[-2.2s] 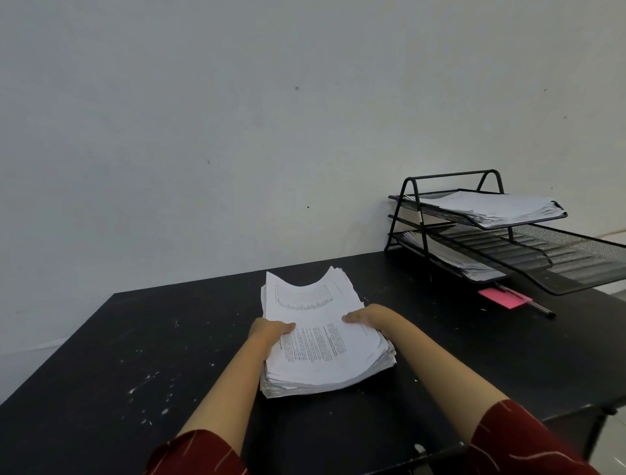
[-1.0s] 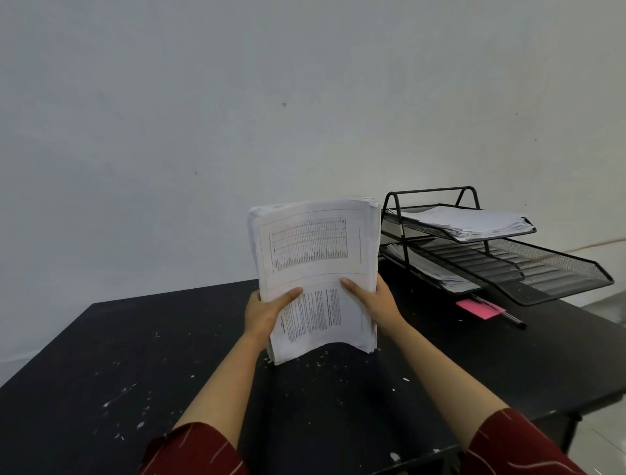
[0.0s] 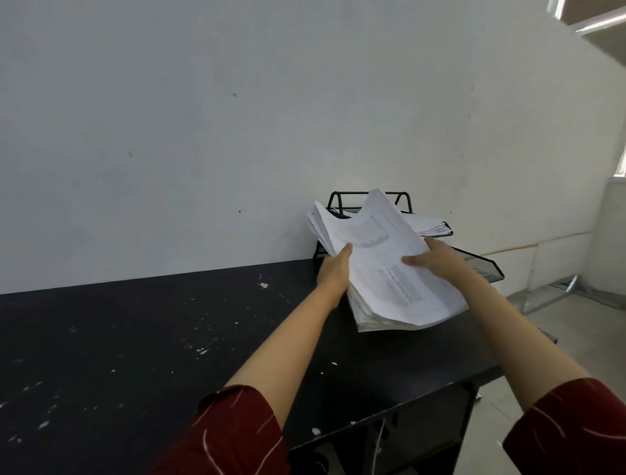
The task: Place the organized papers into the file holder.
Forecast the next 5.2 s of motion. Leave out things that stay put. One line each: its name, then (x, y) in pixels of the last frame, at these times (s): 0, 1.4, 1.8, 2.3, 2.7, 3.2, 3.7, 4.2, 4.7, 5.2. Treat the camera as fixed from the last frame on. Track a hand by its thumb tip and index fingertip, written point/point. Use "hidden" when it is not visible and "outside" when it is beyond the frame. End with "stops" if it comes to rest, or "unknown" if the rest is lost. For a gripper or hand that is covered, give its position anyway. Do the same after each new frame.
thick stack of printed papers: (386, 266) (489, 288) (484, 288) (466, 277) (467, 276) (448, 270) (446, 266) (434, 263) (429, 261) (415, 253)
black mesh sliding tray: (477, 266) (477, 266) (477, 266) (477, 266) (477, 266) (477, 266) (477, 266) (410, 275) (409, 274) (406, 267)
left hand: (352, 245)/(353, 254) (440, 265)/(427, 273) (412, 268)/(409, 281) (447, 291)/(443, 299) (446, 290)/(445, 294) (456, 284)/(447, 294) (466, 303)/(468, 303) (449, 293)/(435, 297) (436, 290)/(427, 295) (421, 279)/(419, 279)
right hand: (402, 260)/(413, 248) (501, 280)/(491, 271) (494, 277)/(485, 272) (479, 272)/(490, 281) (512, 296)/(519, 294) (501, 281)/(507, 281) (498, 285)/(521, 286) (499, 273)/(495, 276) (487, 269)/(491, 274) (471, 256)/(453, 260)

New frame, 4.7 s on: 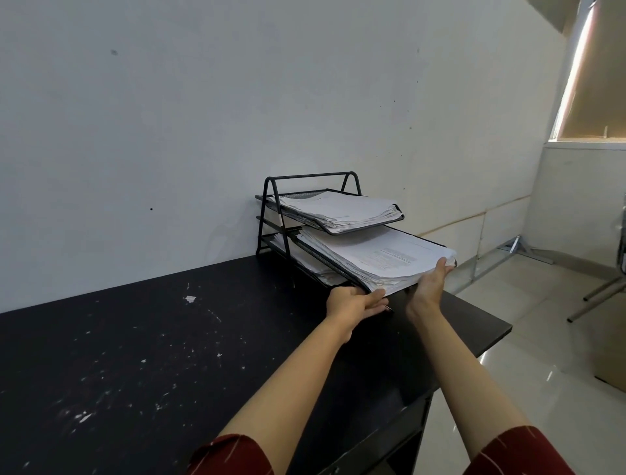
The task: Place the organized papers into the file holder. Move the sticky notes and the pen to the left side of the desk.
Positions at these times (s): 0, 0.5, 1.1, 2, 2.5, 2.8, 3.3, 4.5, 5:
thick stack of printed papers: (377, 256) (361, 248) (351, 245) (338, 240) stops
black mesh sliding tray: (354, 275) (350, 266) (347, 261) (334, 252) stops
pink sticky note pad: (353, 295) (353, 295) (353, 295) (353, 295) (353, 295) (353, 295) (352, 289) (296, 309) (226, 303)
black pen: (375, 300) (375, 300) (375, 300) (375, 300) (375, 300) (375, 300) (367, 285) (315, 294) (253, 292)
left hand: (384, 292)/(376, 296) (367, 281)/(365, 281) (346, 270)/(350, 269) (312, 243)/(326, 260) (308, 243)/(324, 259) (320, 264)/(330, 277) (321, 290)/(327, 297) (268, 304)/(266, 307) (231, 314)/(215, 299)
right hand: (440, 258)/(444, 261) (422, 244)/(404, 248) (397, 252)/(388, 249) (382, 234)/(374, 245) (377, 233)/(369, 245) (373, 277)/(369, 275) (383, 301)/(374, 293) (313, 306)/(320, 306) (255, 301)/(259, 302)

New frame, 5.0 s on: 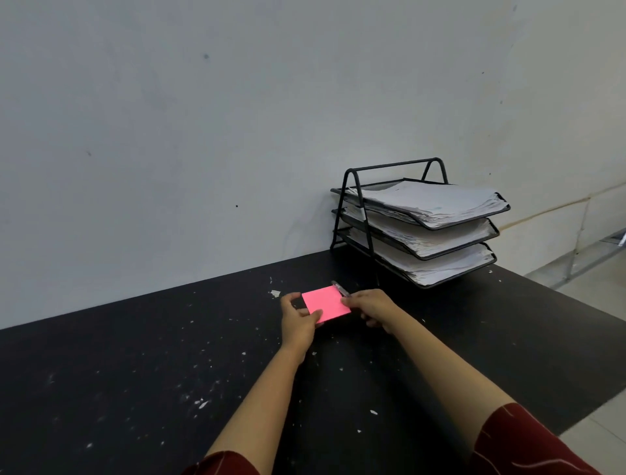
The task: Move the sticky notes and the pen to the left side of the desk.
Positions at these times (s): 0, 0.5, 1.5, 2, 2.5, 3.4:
pink sticky note pad: (326, 304) (307, 286) (303, 282) (310, 273) stops
black pen: (342, 291) (338, 271) (330, 268) stops
left hand: (320, 312)/(303, 296) (311, 296)/(306, 285) (302, 292)/(296, 277) (313, 293)/(310, 279) (314, 294)/(309, 280) (318, 297)/(309, 281)
right hand: (342, 299)/(345, 300) (347, 283)/(346, 272) (322, 281)/(323, 281) (338, 280)/(337, 266) stops

